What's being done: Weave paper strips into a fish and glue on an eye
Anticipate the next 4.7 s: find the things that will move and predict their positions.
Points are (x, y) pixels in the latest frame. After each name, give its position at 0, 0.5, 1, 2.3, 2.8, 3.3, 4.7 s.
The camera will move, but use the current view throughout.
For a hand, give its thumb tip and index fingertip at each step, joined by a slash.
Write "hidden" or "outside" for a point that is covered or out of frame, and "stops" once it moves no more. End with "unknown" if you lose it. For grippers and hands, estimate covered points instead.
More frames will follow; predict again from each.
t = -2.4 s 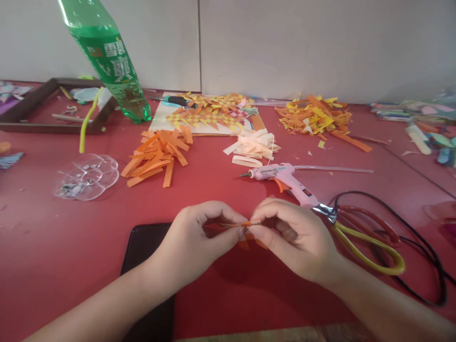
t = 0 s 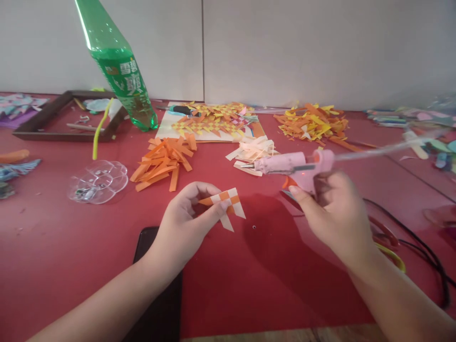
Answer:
pink hot glue gun: (301, 168) hidden hidden (295, 229) (294, 230) hidden (284, 185)
left hand: (228, 200)/(219, 198) (222, 200)/(219, 201) (226, 194)/(216, 196) (225, 200)/(220, 203) (225, 199)/(219, 203) (224, 199)/(218, 202) (232, 203)/(223, 206)

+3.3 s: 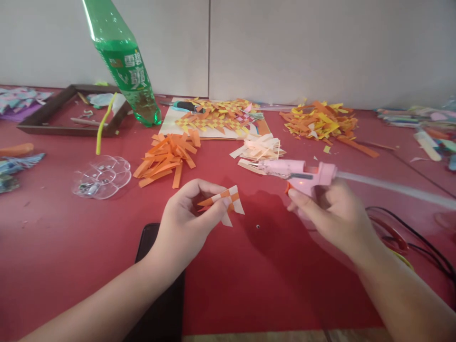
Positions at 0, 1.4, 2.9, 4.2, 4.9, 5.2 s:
woven orange and cream paper fish: (226, 200) (235, 206) (253, 231) (265, 237) (255, 230) (259, 243)
small googly eye: (258, 226) hidden (266, 231) (268, 236) (265, 227) hidden
left hand: (229, 197)/(223, 200) (238, 202)/(228, 205) (259, 233)/(248, 233) (258, 236)/(259, 238) (260, 231)/(253, 235) (257, 222)/(254, 244)

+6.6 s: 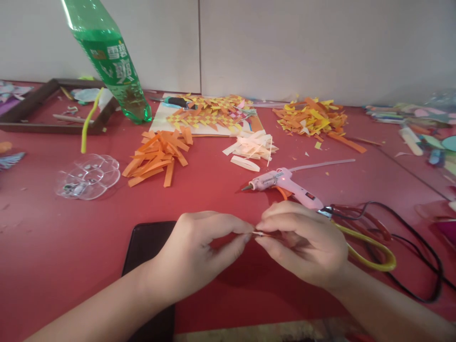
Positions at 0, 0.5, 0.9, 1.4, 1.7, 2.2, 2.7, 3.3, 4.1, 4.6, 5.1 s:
woven orange and cream paper fish: (259, 234) (259, 234) (260, 232) (264, 242) (265, 241) (265, 241) (264, 241) (255, 232) (253, 229) (245, 208) (224, 204)
small googly eye: hidden hidden (255, 231) hidden hidden hidden hidden (245, 224) hidden hidden hidden
left hand: (243, 236)/(252, 241) (244, 238)/(251, 242) (240, 232)/(249, 233) (255, 250)/(264, 238) (252, 246)/(263, 238) (250, 245)/(258, 239) (250, 245)/(258, 239) (248, 234)/(250, 221) (246, 220)/(247, 219) (232, 202)/(233, 203) (218, 185)/(219, 179)
right hand: (263, 234)/(260, 230) (262, 235)/(260, 234) (256, 239)/(257, 224) (267, 237)/(266, 244) (265, 239)/(263, 244) (266, 239)/(263, 245) (265, 239)/(262, 245) (261, 232)/(256, 234) (257, 221)/(250, 230) (260, 214)/(261, 224) (275, 206)/(264, 224)

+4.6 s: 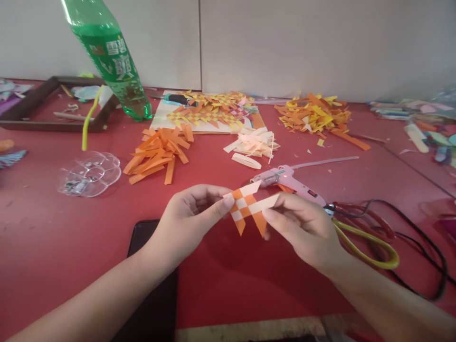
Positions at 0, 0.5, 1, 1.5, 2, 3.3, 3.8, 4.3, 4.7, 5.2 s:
woven orange and cream paper fish: (246, 205) (227, 202) (132, 187) (106, 204) (109, 219) hidden (99, 218) stops
pink hot glue gun: (285, 178) (285, 178) (287, 178) (304, 165) hidden (333, 166) stops
folded cream paper strip: (247, 161) (247, 161) (247, 161) (247, 161) (247, 161) (220, 182) (223, 175) stops
folded orange paper strip: hidden hidden hidden hidden hidden hidden (144, 152) (235, 236) stops
left hand: (234, 199)/(234, 200) (219, 182)/(220, 176) (137, 171)/(136, 163) (105, 195)/(107, 189) (128, 199)/(128, 185) (162, 162)/(157, 148) (170, 154)/(169, 155) (216, 173)/(221, 176) (213, 154)/(220, 151) (176, 130)/(179, 130)
right hand: (262, 211)/(262, 221) (277, 203)/(265, 221) (284, 189)/(293, 178) (311, 177)/(302, 170) unknown

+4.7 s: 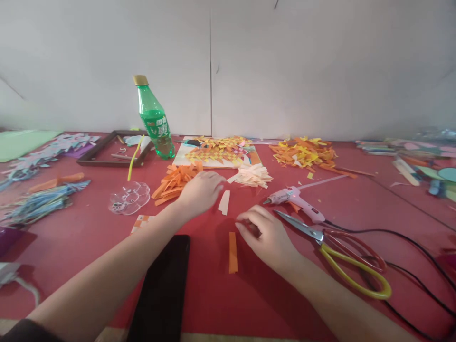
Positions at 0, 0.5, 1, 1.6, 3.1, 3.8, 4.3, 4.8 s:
folded cream paper strip: (224, 202) (224, 202) (224, 202) (224, 202) (224, 202) (224, 213) (224, 222) (218, 228)
folded orange paper strip: hidden (191, 179) (234, 211) (238, 216) (241, 222) (252, 251) stops
folded orange paper strip: hidden (191, 179) (234, 210) (238, 215) (259, 243) (257, 236) stops
left hand: (218, 185)/(224, 182) (192, 167)/(194, 167) (228, 214)/(227, 217) (217, 212)/(219, 200) (237, 205)/(234, 202) (228, 197)/(229, 196) (229, 209)/(229, 207) (229, 214)/(220, 213)
right hand: (240, 224)/(236, 223) (241, 221)/(238, 224) (242, 218)/(242, 210) (256, 211)/(257, 209) (248, 238)/(244, 231) (284, 198)/(283, 202) (304, 203)/(309, 202) unknown

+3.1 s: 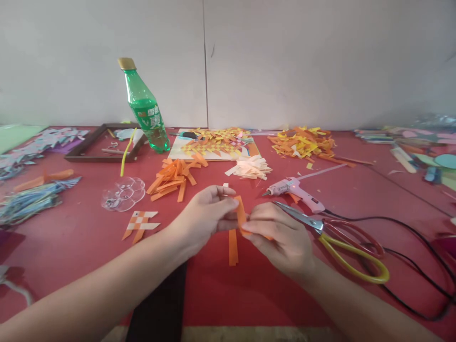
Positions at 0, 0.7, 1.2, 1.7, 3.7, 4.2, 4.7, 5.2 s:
pink hot glue gun: (294, 188) (294, 188) (297, 181) hidden (283, 212) (281, 212) (279, 225) (271, 227)
folded cream paper strip: (226, 187) (224, 204) (223, 216) (217, 222) (245, 232) (244, 234) (225, 205) (225, 206)
folded orange paper strip: (241, 215) (252, 243) stops
folded orange paper strip: (261, 236) (240, 221) stops
left hand: (236, 198)/(234, 194) (227, 190)/(228, 189) (228, 203)/(229, 200) (229, 207)/(219, 206) (245, 236)/(248, 235) (246, 238)/(246, 242) (225, 206)/(225, 209) (224, 211)/(222, 211)
right hand: (248, 232)/(245, 225) (285, 190)/(284, 193) (305, 193)/(310, 192) unknown

